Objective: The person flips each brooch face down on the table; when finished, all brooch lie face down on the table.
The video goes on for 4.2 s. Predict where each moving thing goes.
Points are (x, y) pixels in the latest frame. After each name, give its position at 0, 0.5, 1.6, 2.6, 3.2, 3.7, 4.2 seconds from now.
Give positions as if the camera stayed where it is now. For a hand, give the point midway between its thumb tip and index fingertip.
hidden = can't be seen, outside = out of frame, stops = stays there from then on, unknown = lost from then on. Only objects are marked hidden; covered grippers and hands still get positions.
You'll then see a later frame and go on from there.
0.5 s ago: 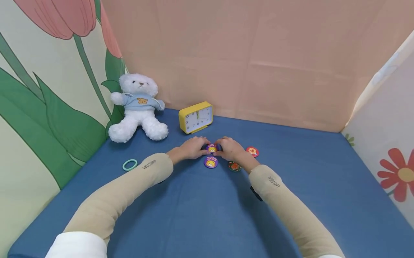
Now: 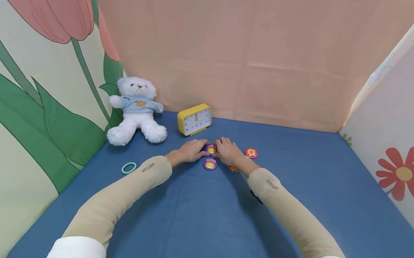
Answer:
purple round brooch: (211, 149) (213, 139) (212, 133) (212, 134) (210, 140) (210, 142) (209, 148)
left hand: (207, 149) (208, 140) (209, 132) (209, 134) (208, 142) (206, 146) (206, 148)
right hand: (211, 150) (212, 140) (211, 135) (214, 135) (210, 139) (210, 143) (209, 147)

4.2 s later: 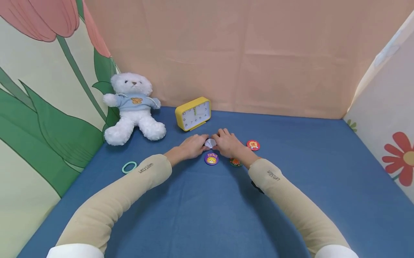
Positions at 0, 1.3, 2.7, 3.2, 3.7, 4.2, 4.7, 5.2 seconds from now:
purple round brooch: (212, 159) (210, 161) (212, 148) (212, 144) (215, 142) (212, 144) (213, 151) (213, 158)
left hand: (207, 143) (205, 161) (208, 147) (208, 145) (212, 143) (209, 145) (209, 153) (208, 160)
right hand: (209, 143) (211, 163) (212, 149) (211, 147) (216, 144) (210, 143) (210, 153) (210, 159)

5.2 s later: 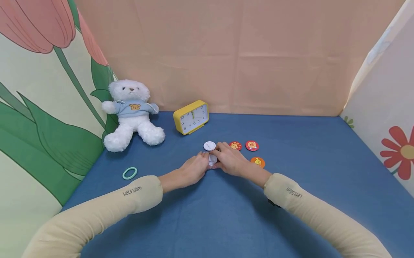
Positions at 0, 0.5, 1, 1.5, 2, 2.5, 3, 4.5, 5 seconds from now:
red brooch with star-like figure: (235, 146) (235, 146) (235, 146) (235, 145) (235, 144) (235, 137) (236, 135) (235, 141) (235, 145)
left hand: (208, 162) (213, 156) (228, 142) (230, 149) (231, 145) (231, 138) (232, 136) (231, 146) (231, 146)
right hand: (209, 161) (220, 154) (237, 146) (235, 147) (235, 145) (234, 138) (235, 138) (234, 143) (234, 146)

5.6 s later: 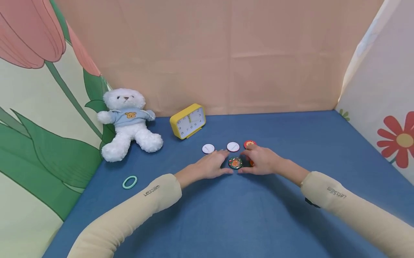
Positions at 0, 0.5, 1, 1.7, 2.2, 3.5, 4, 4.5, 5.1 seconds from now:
green patterned round brooch: (235, 163) (234, 164) (234, 158) (235, 149) (236, 151) (235, 157) (234, 161) stops
left hand: (229, 162) (231, 165) (231, 158) (232, 152) (233, 151) (232, 160) (232, 164) (238, 152) (246, 148)
right hand: (238, 164) (233, 167) (234, 160) (233, 152) (237, 153) (233, 159) (234, 161) (246, 152) (251, 146)

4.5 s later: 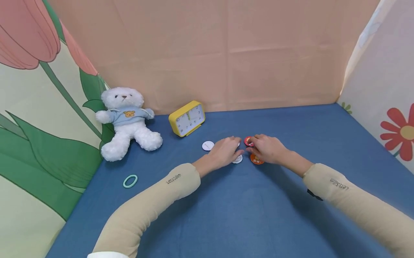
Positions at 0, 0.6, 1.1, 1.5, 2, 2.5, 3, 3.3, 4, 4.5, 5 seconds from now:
red brooch with square figure: (249, 142) (251, 141) (253, 140) (254, 134) (252, 131) (253, 130) (254, 135) (252, 134) (252, 139) stops
left hand: (238, 149) (247, 145) (246, 143) (248, 137) (247, 132) (248, 130) (251, 135) (250, 135) (248, 143) (249, 150) (251, 162)
right hand: (246, 149) (251, 143) (253, 142) (253, 137) (253, 132) (255, 132) (254, 133) (251, 132) (251, 139) (253, 144) (257, 159)

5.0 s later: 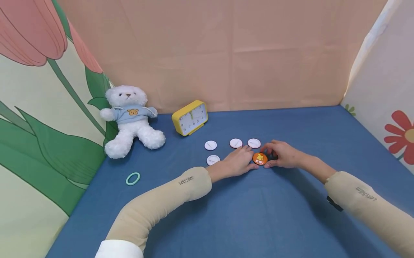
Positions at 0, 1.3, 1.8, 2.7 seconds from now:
orange round brooch: (260, 158) (258, 150) stops
left hand: (254, 163) (255, 153) (253, 149) (252, 148)
right hand: (259, 159) (257, 151) stops

